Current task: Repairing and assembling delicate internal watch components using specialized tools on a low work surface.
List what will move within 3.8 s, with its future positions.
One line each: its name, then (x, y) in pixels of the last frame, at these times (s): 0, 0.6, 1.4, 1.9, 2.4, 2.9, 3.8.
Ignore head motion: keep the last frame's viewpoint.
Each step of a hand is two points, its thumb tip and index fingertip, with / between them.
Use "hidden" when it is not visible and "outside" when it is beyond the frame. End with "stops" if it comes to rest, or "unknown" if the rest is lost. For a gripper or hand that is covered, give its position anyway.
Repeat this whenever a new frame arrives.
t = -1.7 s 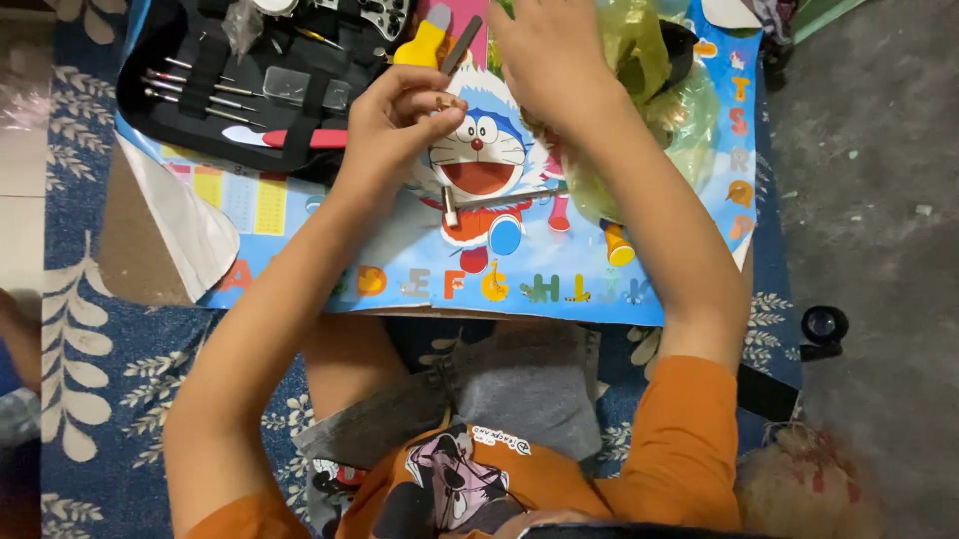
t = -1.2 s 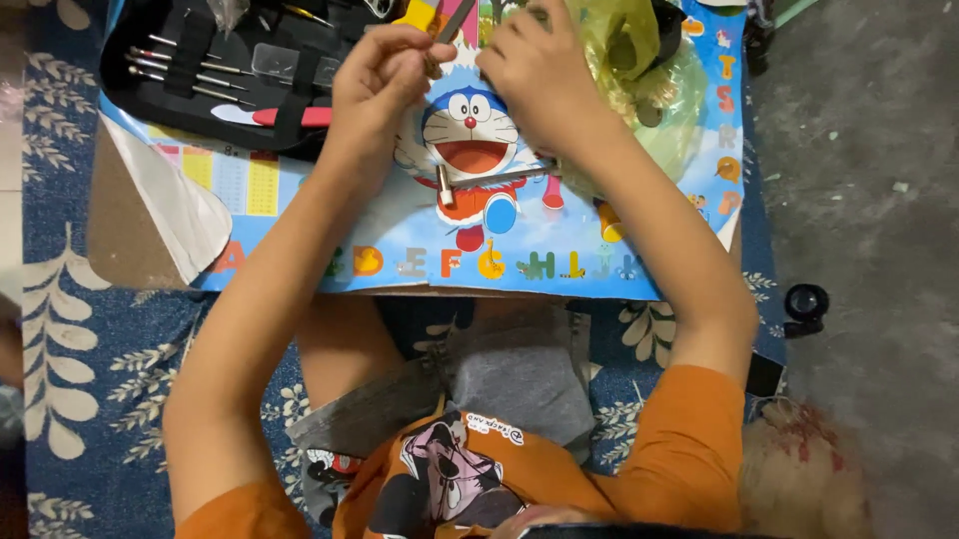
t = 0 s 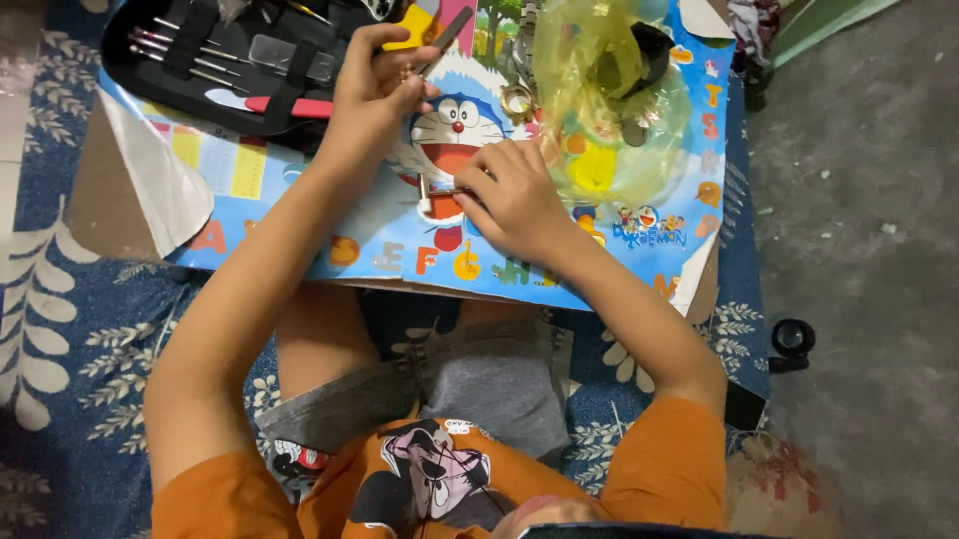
small gold watch case: (411, 75) (423, 92) (467, 132) (474, 128) (480, 126) (475, 134) (465, 123)
left hand: (416, 87)/(403, 39) (436, 104)/(406, 59) (464, 146)/(471, 132) (470, 138)/(480, 120) (472, 131)/(484, 121) (475, 142)/(483, 128) (468, 132)/(473, 112)
right hand: (460, 195)/(460, 185) (463, 204)/(446, 186) (492, 158)/(475, 149) (490, 154)/(488, 138) (491, 150)/(495, 135) (488, 146)/(493, 135) (495, 359)/(477, 356)

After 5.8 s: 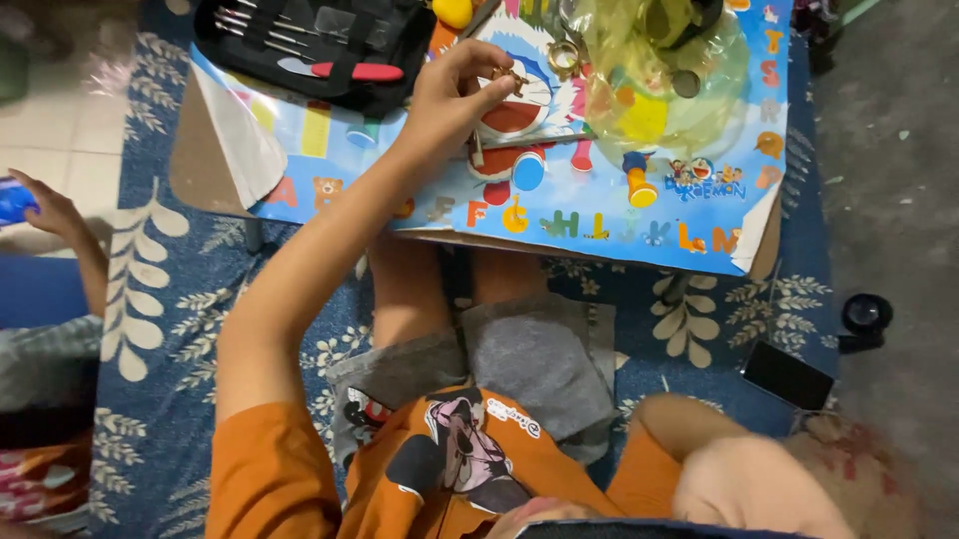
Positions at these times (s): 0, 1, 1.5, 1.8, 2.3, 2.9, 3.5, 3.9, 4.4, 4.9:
small gold watch case: (508, 78) (512, 80) (515, 74) (514, 87) (508, 83) (509, 85) (509, 83) (508, 81) (558, 44) (542, 30)
left hand: (510, 87)/(508, 67) (512, 88)/(512, 68) (507, 78)/(499, 82) (512, 90)/(512, 71) (507, 84)/(504, 83) (504, 86)/(502, 89) (490, 86)/(484, 97) (505, 87)/(501, 67) (563, 60)/(554, 39) (542, 41)/(531, 23)

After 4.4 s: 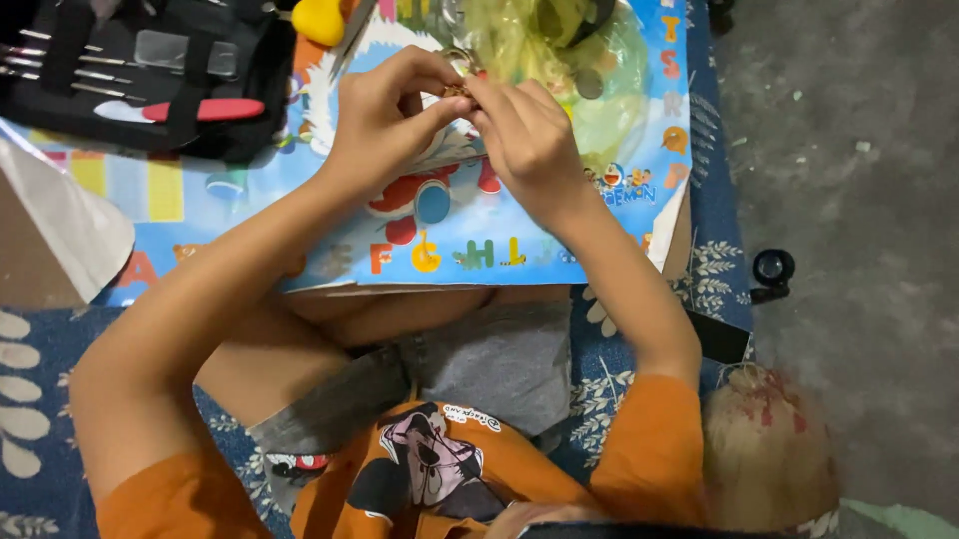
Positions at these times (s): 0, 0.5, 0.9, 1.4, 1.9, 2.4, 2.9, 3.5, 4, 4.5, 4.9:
small gold watch case: (457, 93) (437, 74) (419, 66) (421, 70) (426, 73) (427, 78) stops
left hand: (466, 108)/(452, 86) (439, 87)/(423, 67) (420, 79)/(405, 59) (423, 82)/(407, 61) (430, 86)/(416, 66) (432, 89)/(418, 67) stops
right hand: (479, 110)/(468, 78) (517, 77)/(508, 34) (617, 83)/(613, 77) (595, 97)/(594, 90) (588, 117)/(599, 87) (602, 99)/(604, 90) (596, 97)/(602, 99) (602, 90)/(605, 87) (605, 101)/(606, 95) stops

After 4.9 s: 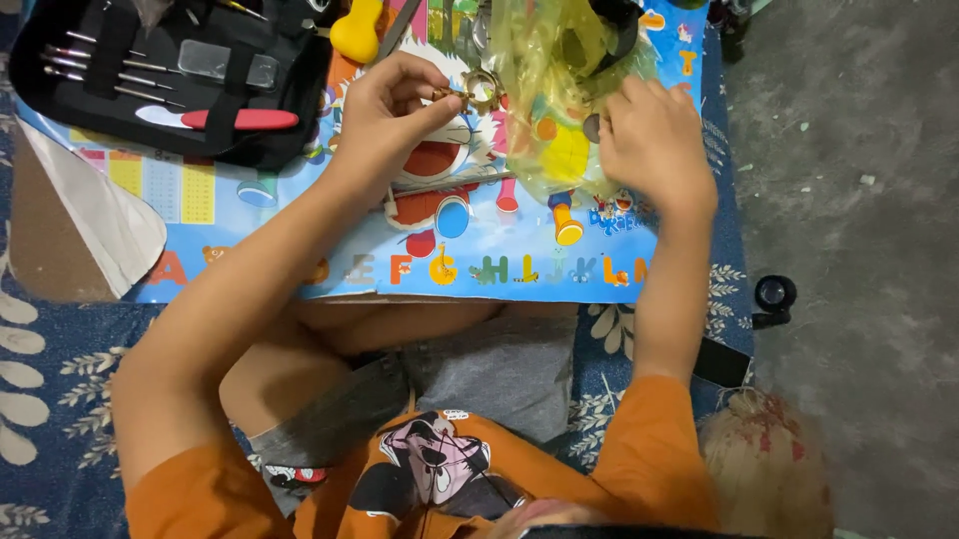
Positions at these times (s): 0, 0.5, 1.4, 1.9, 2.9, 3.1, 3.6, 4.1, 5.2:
small gold watch case: (451, 96) (479, 145) (474, 149) (477, 156) (477, 159) (476, 148) (466, 132) (468, 130) (479, 141)
left hand: (455, 106)/(445, 88) (473, 154)/(468, 136) (476, 163)/(468, 147) (478, 174)/(471, 154) (478, 177)/(472, 157) (476, 160)/(470, 144) (466, 147)/(459, 127) (465, 145)/(460, 125) (471, 146)/(469, 129)
right hand: (609, 125)/(614, 116) (488, 192)/(487, 191) (502, 153)/(495, 152) (496, 152)/(494, 157) (494, 160)/(509, 130) (497, 150)/(485, 124) (492, 157)/(484, 105) (489, 166)/(490, 97) (486, 156)/(487, 133)

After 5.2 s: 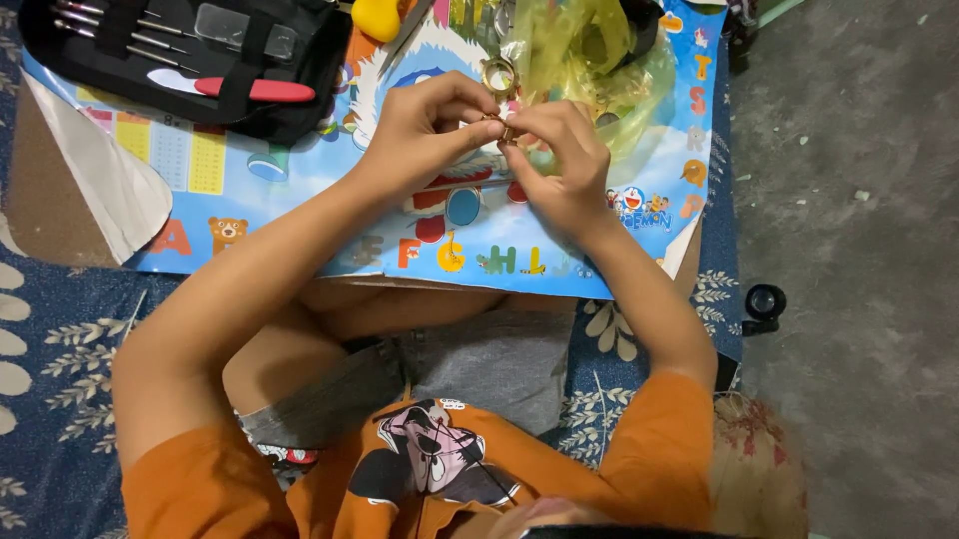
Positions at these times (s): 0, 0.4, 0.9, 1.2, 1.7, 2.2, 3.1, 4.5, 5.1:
small gold watch case: (502, 129) (504, 129) (505, 128) (505, 133) (501, 131) (497, 128) (477, 114) (411, 102) (430, 107)
small metal watchmaker's hammer: (462, 184) (462, 184) (462, 184) (462, 184) (462, 184) (462, 184) (462, 184) (459, 126) (489, 101)
left hand: (493, 134)/(494, 116) (494, 132)/(494, 118) (491, 127)/(492, 115) (491, 131)/(493, 118) (493, 139)/(495, 117) (491, 147)/(489, 116) (475, 132)/(480, 114) (412, 113)/(424, 56) (425, 110)/(396, 80)
right hand: (506, 145)/(512, 121) (509, 141)/(512, 123) (508, 138)/(511, 120) (502, 143)/(512, 126) (494, 147)/(508, 123) (489, 147)/(507, 121) (476, 168)/(495, 112) (492, 148)/(495, 131) (514, 117)/(511, 118)

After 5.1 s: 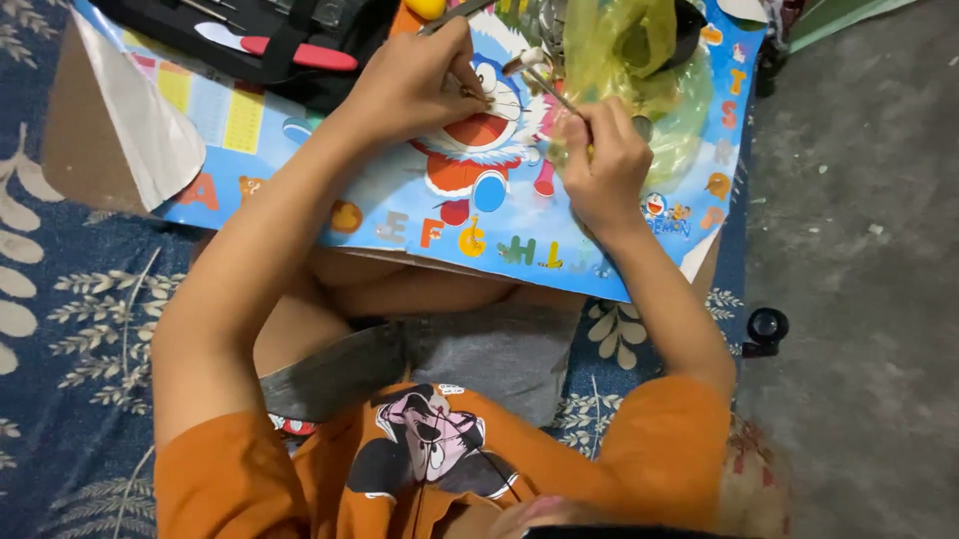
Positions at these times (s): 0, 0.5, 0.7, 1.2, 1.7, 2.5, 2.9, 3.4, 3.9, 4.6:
small gold watch case: (485, 100) (484, 101) (483, 102) (482, 106) (487, 89) (521, 152) (514, 142) (516, 134) (521, 128) (529, 126)
small metal watchmaker's hammer: (563, 102) (530, 117) (539, 112) (546, 104) (542, 112) (575, 127) stops
left hand: (479, 102)/(458, 68) (478, 105)/(449, 85) (476, 106)/(446, 85) (476, 107)/(441, 82) (481, 81)/(428, 60) (510, 153)/(490, 133) (509, 156)/(520, 138) (513, 145)/(518, 132) (510, 135)/(515, 125) (522, 133)/(514, 128)
right hand: (571, 121)/(569, 121) (563, 135)/(553, 121) (567, 135)/(553, 120) (571, 128)/(562, 109) (565, 130)/(562, 119) (514, 163)/(525, 150) (519, 160)/(517, 164) (521, 151)/(518, 167) (526, 143)/(521, 161) (529, 139)/(527, 155)

